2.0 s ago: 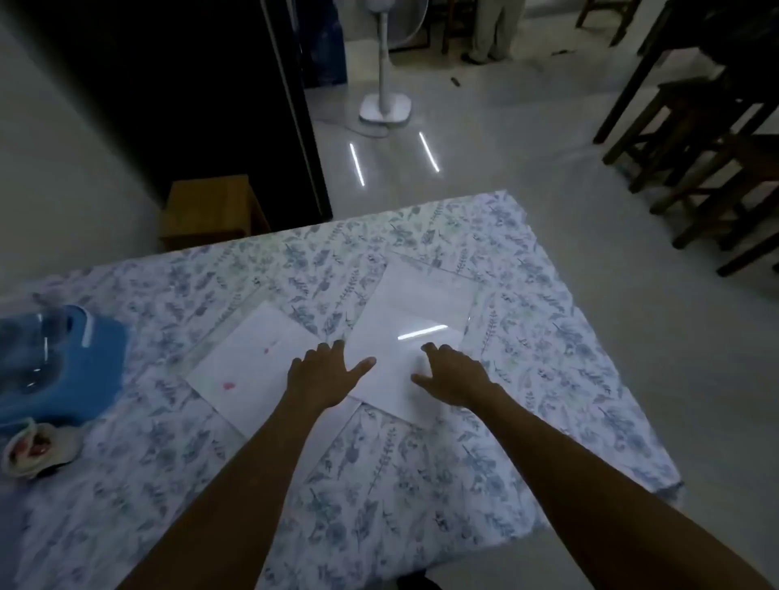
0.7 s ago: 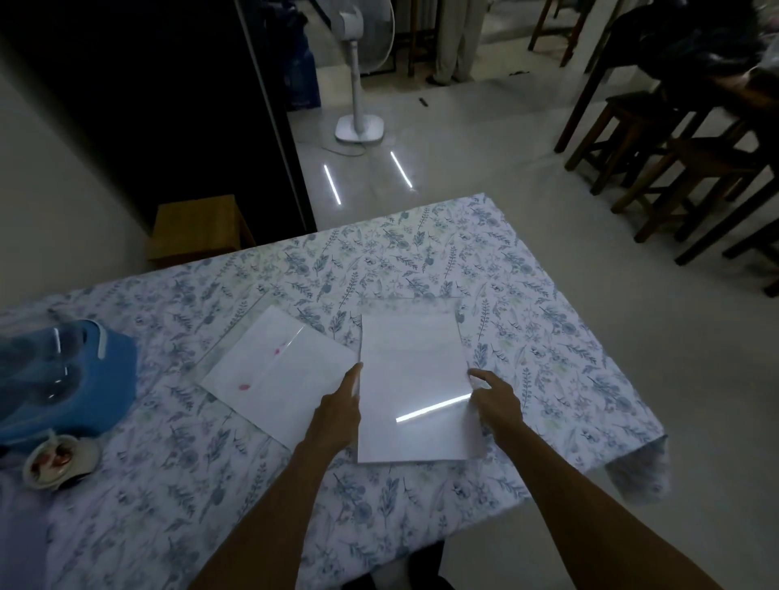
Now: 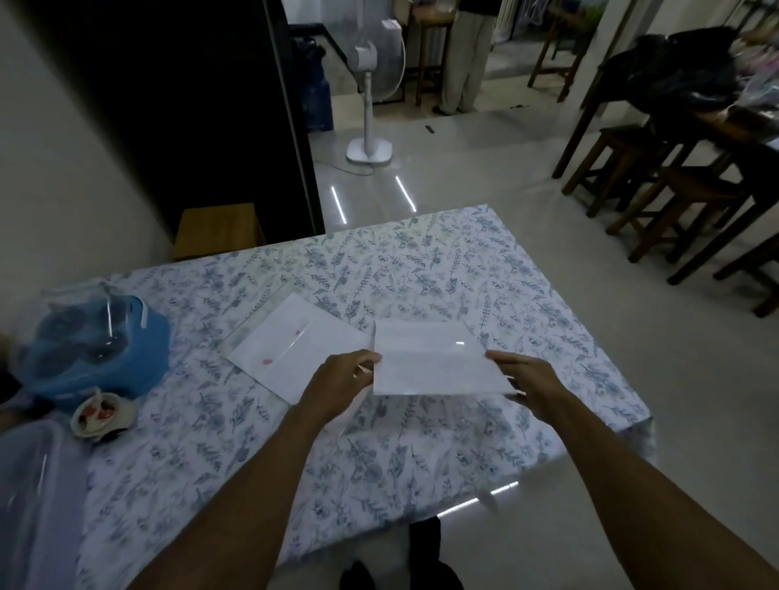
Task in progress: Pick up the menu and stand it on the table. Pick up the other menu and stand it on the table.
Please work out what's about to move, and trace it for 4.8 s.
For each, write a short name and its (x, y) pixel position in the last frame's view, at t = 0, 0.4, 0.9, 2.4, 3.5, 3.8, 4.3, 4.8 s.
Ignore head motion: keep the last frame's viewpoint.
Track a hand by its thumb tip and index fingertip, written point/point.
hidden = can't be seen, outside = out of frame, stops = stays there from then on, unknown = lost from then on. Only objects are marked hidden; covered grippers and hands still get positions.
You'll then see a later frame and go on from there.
Thai food menu in acrylic stand: (432, 359) (441, 303) (430, 262) (423, 254) stops
Chinese food menu in acrylic stand: (296, 353) (296, 353) (296, 353) (296, 353) (296, 353) (296, 353) (296, 353) (312, 378)
left hand: (375, 374)/(379, 358) (395, 309)/(389, 307) (378, 258)/(379, 268) (378, 255)/(363, 255) (266, 376)/(257, 378) (287, 399)/(273, 401) (317, 399)/(296, 398) (262, 416)/(273, 405)
right hand: (496, 368)/(487, 357) (492, 299)/(489, 294) (475, 256)/(475, 257) (456, 255)/(471, 250) (327, 362)/(354, 347) (348, 364)/(374, 339) (356, 380)/(378, 353) (384, 375)/(374, 367)

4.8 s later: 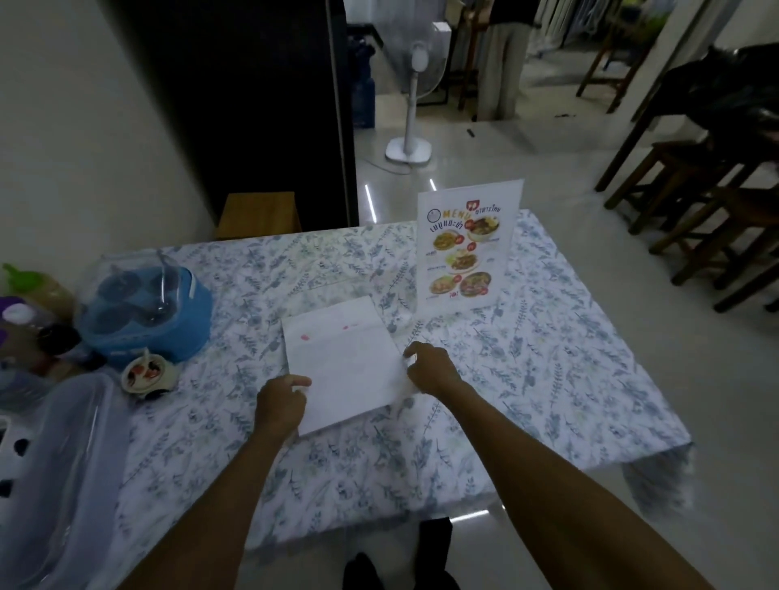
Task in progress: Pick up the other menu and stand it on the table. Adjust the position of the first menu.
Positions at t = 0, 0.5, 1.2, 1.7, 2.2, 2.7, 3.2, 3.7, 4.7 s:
Chinese food menu in acrylic stand: (346, 361) (341, 369) (342, 342) (331, 283) (331, 272) (331, 269) (328, 271) (328, 272) (333, 279)
left hand: (297, 392)/(307, 383) (264, 392)/(284, 384) (284, 371)/(283, 361) (274, 271)/(271, 282) (277, 275)/(276, 280) (282, 288)/(282, 293) (278, 287)/(276, 299) (283, 291)/(279, 289) (422, 292)/(388, 270)
right hand: (418, 366)/(408, 357) (420, 380)/(402, 371) (410, 341)/(404, 335) (385, 261)/(387, 262) (372, 271)/(380, 273) (364, 276)/(379, 271) (365, 282)/(381, 278) (368, 284)/(383, 284) (491, 296)/(496, 292)

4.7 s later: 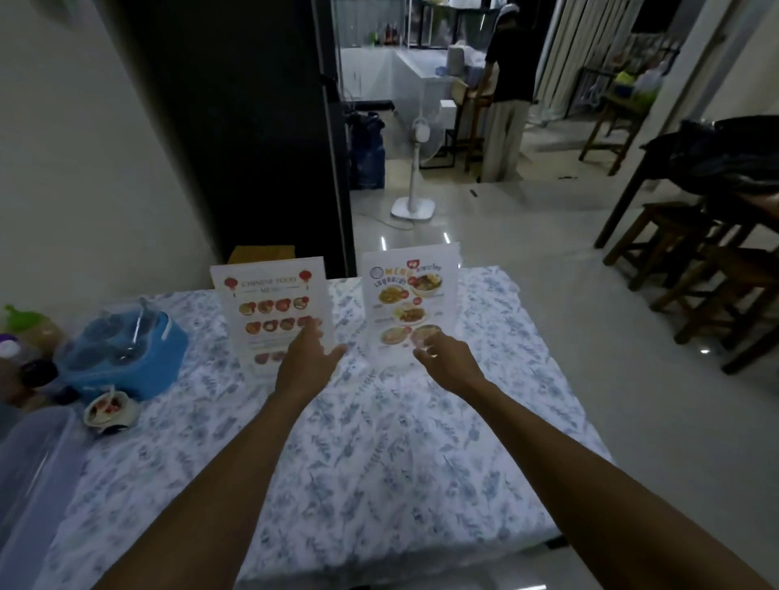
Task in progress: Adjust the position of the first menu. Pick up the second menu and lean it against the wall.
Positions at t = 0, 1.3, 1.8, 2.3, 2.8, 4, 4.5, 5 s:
Thai food menu in acrylic stand: (410, 305) (456, 275) (486, 257) (478, 235) stops
left hand: (347, 343)/(321, 322) (438, 305)/(409, 298) (466, 282)/(439, 275) (458, 263)/(435, 253) (456, 260)/(434, 249) (453, 266)/(432, 256) (390, 328)/(367, 310) (257, 370)/(235, 363)
right hand: (414, 349)/(426, 345) (483, 300)/(490, 302) (509, 295)/(518, 290) (501, 274)/(510, 265) (498, 272)/(506, 266) (488, 287)/(503, 277) (421, 336)/(441, 322) (310, 374)/(329, 352)

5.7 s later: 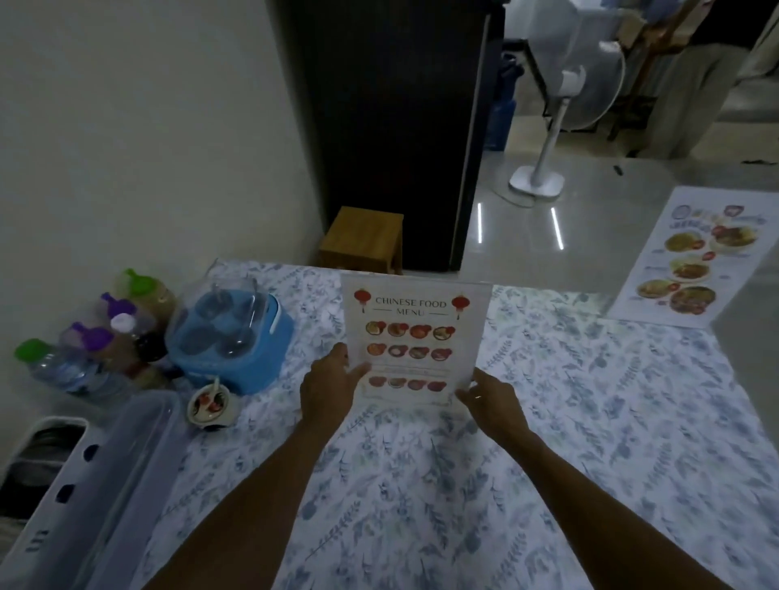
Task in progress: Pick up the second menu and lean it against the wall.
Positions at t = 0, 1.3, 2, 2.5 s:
Chinese food menu in acrylic stand: (410, 346) (238, 219) (229, 218) (229, 219)
left hand: (372, 360)/(353, 355) (208, 235)/(196, 237) (198, 243)/(187, 236) (200, 241)/(194, 238)
right hand: (461, 390)/(460, 373) (278, 252)/(281, 248) (269, 251)/(274, 248) (266, 256)/(274, 253)

